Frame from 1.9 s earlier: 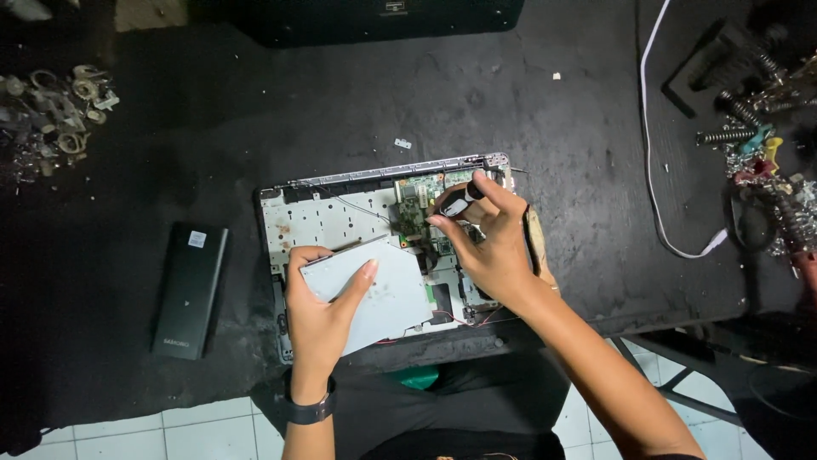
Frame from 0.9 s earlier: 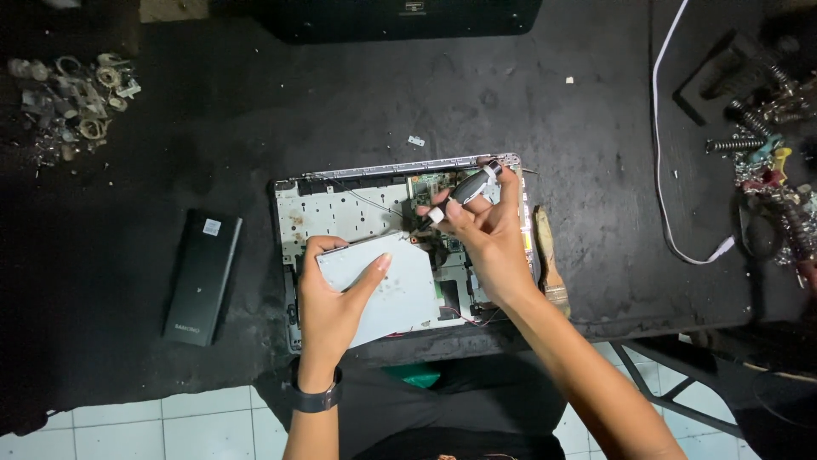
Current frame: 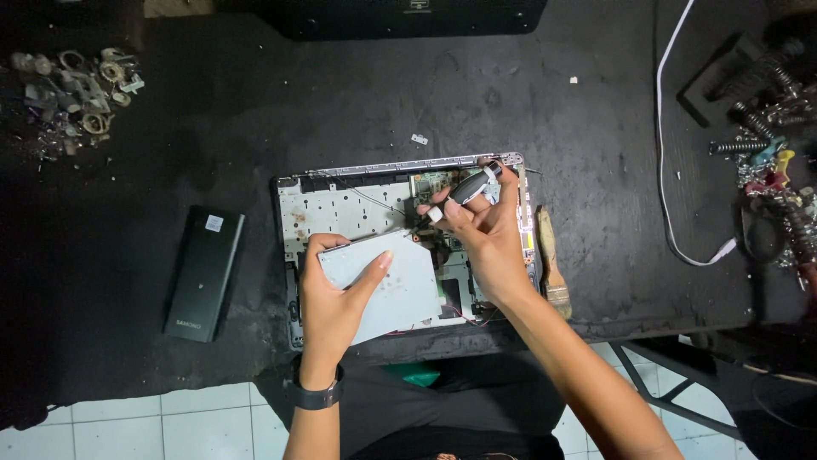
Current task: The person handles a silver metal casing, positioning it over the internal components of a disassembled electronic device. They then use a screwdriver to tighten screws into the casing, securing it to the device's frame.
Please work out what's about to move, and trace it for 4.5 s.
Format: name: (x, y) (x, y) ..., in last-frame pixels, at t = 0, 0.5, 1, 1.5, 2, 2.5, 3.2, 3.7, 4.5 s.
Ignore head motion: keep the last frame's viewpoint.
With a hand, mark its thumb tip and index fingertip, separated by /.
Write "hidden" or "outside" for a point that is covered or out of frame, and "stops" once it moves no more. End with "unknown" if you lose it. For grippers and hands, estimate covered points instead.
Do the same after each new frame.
black and white screwdriver: (465, 192) (465, 192) (467, 198) (460, 236) (477, 250) (499, 232) (596, 261) (576, 294) (575, 308)
silver screwdriver bit: (417, 226) (416, 227) (415, 229) (409, 235) (408, 244) (432, 232) (541, 252) (523, 292) (513, 303)
left hand: (391, 256)/(352, 253) (393, 256)/(354, 252) (393, 256)/(354, 252) (394, 258)/(353, 252) (399, 261)/(359, 256) (396, 261)/(356, 256) (370, 262)/(340, 251) (393, 284)/(376, 259) (498, 301)/(505, 295)
right hand: (449, 206)/(482, 164) (451, 206)/(481, 167) (447, 213)/(496, 168) (430, 239)/(496, 221) (450, 250)/(504, 236) (477, 239)/(523, 222) (606, 257)/(620, 248) (582, 298)/(587, 280) (573, 313)/(598, 296)

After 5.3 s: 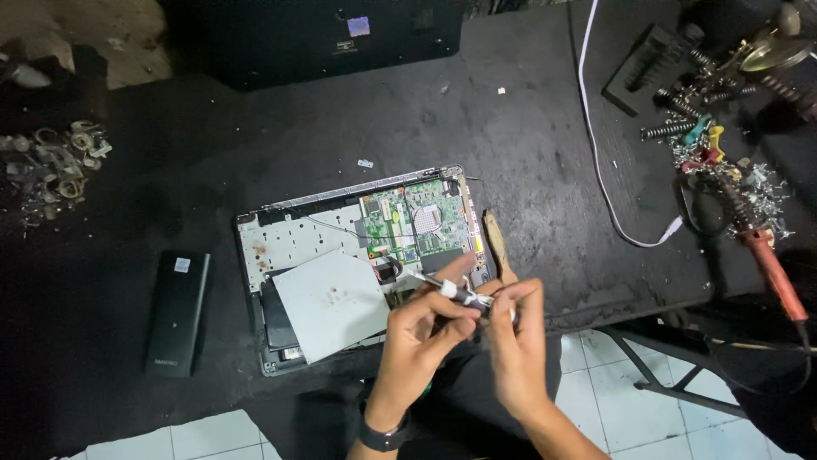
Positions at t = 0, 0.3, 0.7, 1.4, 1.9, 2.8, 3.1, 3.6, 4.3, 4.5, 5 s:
black and white screwdriver: (467, 298) (419, 329) (427, 395) (400, 370) (387, 356) (400, 356) (452, 314) (484, 255) (519, 238) (523, 256) (504, 282)
silver screwdriver bit: (417, 276) hidden hidden hidden (486, 193) stops
dark screwdriver bit: (472, 178) (472, 178) (472, 178) hidden hidden (421, 322) (425, 307) (431, 285) (439, 255) (431, 283) hidden
left hand: (473, 319)/(471, 320) (443, 329)/(441, 338) (454, 394)/(454, 399) (432, 380)/(434, 384) (423, 367)/(425, 367) (430, 362)/(432, 368) (435, 343)/(440, 339) (405, 300)/(415, 283) (410, 292)/(414, 272) (421, 296)/(424, 279) (423, 300)/(428, 283)
right hand: (499, 299)/(501, 305) (484, 307)/(465, 297) (500, 260)/(494, 261) (476, 178)/(482, 170) (446, 312)/(440, 303) (437, 325)/(423, 274) (471, 304)/(450, 303) (510, 247)/(468, 206) (479, 250)/(457, 234) (472, 271)/(524, 224) (461, 295)/(555, 272)

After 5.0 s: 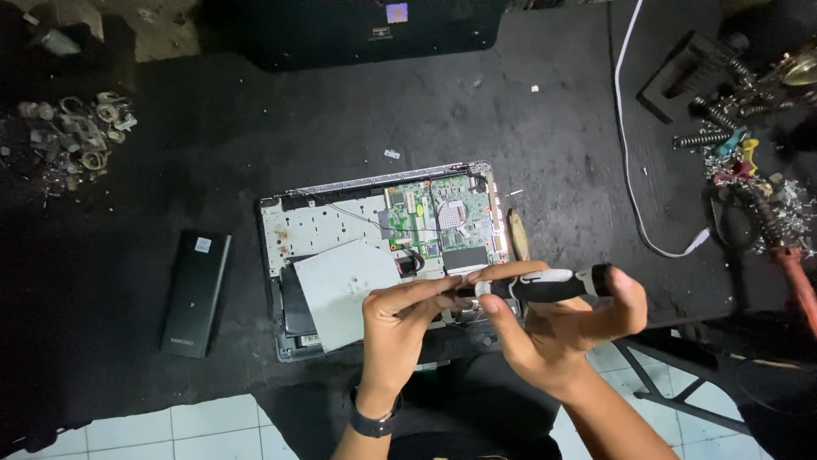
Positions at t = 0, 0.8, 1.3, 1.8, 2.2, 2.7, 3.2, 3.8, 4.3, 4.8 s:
black and white screwdriver: (539, 285) (536, 286) (534, 285) (522, 287) (494, 314) (502, 306) (503, 306) (499, 315) (506, 295) (542, 301)
left hand: (452, 298)/(459, 281) (454, 304)/(458, 284) (450, 297)/(458, 284) (447, 296)/(452, 286) (436, 291)/(452, 281) (442, 297)/(451, 283) (443, 297)/(452, 280) (443, 297)/(451, 278) (448, 298)/(447, 268) (442, 325)/(437, 308)
right hand: (492, 295)/(595, 278) (492, 297)/(598, 279) (491, 297)/(596, 278) (486, 294)/(563, 291) (477, 318)/(470, 298) (481, 316)/(542, 321) (482, 314)/(536, 317) (479, 328)/(476, 293) (483, 305)/(545, 308) (494, 305)/(593, 300)

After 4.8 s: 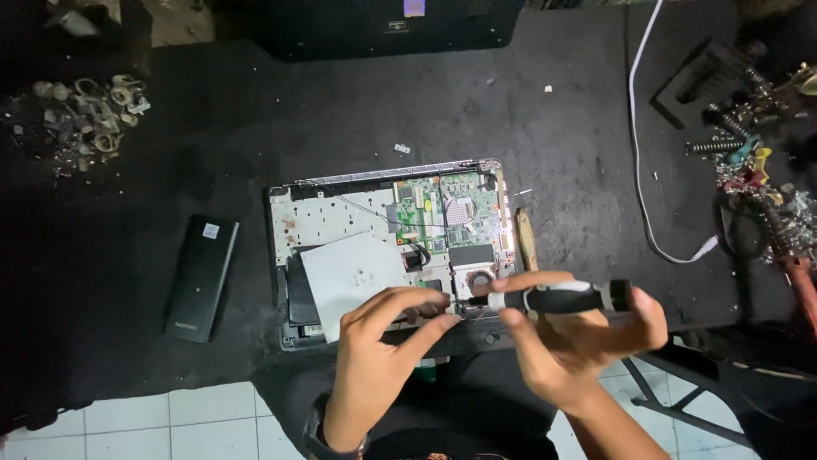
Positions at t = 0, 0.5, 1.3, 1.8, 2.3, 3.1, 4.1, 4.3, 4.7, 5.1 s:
silver metal drive casing: (355, 285) (355, 285) (358, 287) (363, 296) (427, 290) (480, 285) (468, 277) stops
black and white screwdriver: (555, 298) (552, 326) (566, 289) (544, 257) (561, 259) (529, 285) (483, 304) (473, 286) (469, 274) (466, 271)
dark screwdriver bit: (458, 303) (456, 320) (485, 304) (480, 296) (474, 289) (444, 271) (426, 268) (421, 258) (425, 253) (426, 251)
left hand: (450, 319)/(445, 302) (449, 325)/(449, 313) (383, 283)/(351, 238) (351, 260)/(351, 245) (403, 260)/(402, 252) (440, 284)/(446, 268) (431, 280)/(434, 276) (439, 270)/(435, 276) (442, 264)/(440, 263) (440, 263)/(439, 267)
right hand: (505, 301)/(609, 298) (537, 329)/(568, 327) (527, 296)/(616, 285) (519, 276)/(584, 224) (526, 272)/(616, 233) (489, 275)/(584, 295) (499, 326)/(460, 277) (446, 276)/(493, 308) (449, 280)/(467, 279) (435, 270)/(473, 287)

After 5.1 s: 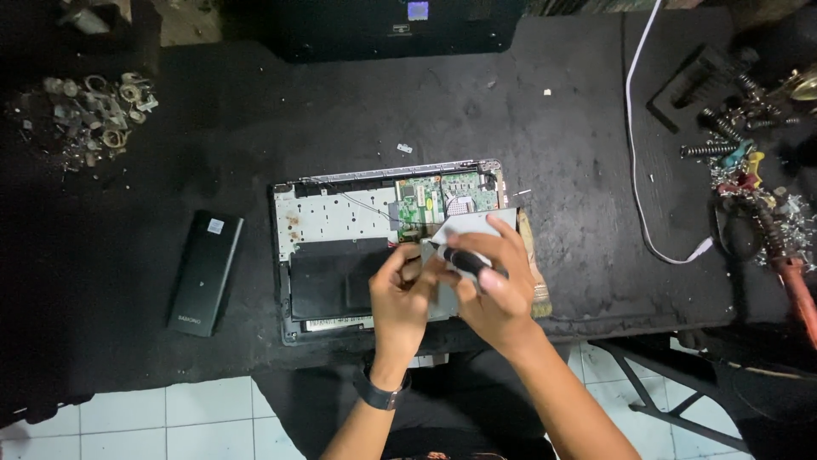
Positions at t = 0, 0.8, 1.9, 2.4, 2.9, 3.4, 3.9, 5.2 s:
silver metal drive casing: (468, 262) (468, 263) (464, 264) (462, 262) (462, 260) (463, 261) (439, 266) (424, 335)
black and white screwdriver: (467, 262) (462, 260) (461, 264) (468, 268) (471, 269) (476, 278) (536, 245) (530, 285)
left hand: (442, 257)/(440, 261) (438, 260)/(439, 260) (434, 258)/(433, 260) (435, 261)/(433, 259) (436, 264)/(434, 261) (439, 261)/(436, 261) (406, 261)/(410, 254) (398, 338)/(406, 322)
right hand: (437, 263)/(474, 275) (437, 265)/(463, 269) (438, 266)/(485, 272) (435, 265)/(496, 271) (436, 262)/(500, 272) (441, 259)/(502, 284) (497, 257)/(606, 224) (479, 327)/(460, 315)

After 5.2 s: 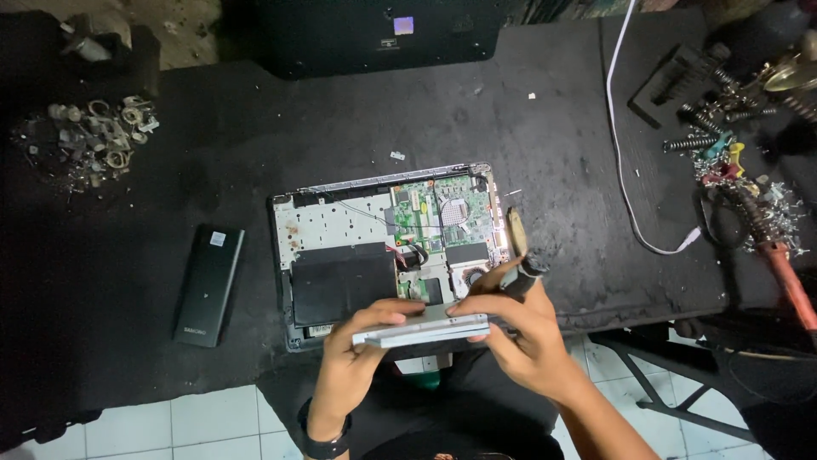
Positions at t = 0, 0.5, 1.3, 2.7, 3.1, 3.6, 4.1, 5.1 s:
silver metal drive casing: (421, 330) (420, 295) (428, 293) (424, 284) (420, 281) (420, 280) (417, 277) (415, 334)
black and white screwdriver: (520, 276) (514, 242) (519, 231) (512, 228) (510, 231) (506, 229) (496, 226) (483, 244)
left hand: (397, 335)/(404, 318) (393, 320)/(388, 283) (401, 322)/(402, 295) (438, 293)/(436, 273) (432, 294)/(426, 275) (429, 290)/(429, 278) (426, 280)/(423, 274) (380, 320)/(377, 306)
right hand: (473, 319)/(455, 309) (459, 294)/(459, 283) (465, 273)/(458, 268) (463, 277)/(454, 264) (460, 270)/(448, 264) (460, 269)/(449, 264) (446, 266)/(442, 261) (459, 299)/(450, 299)

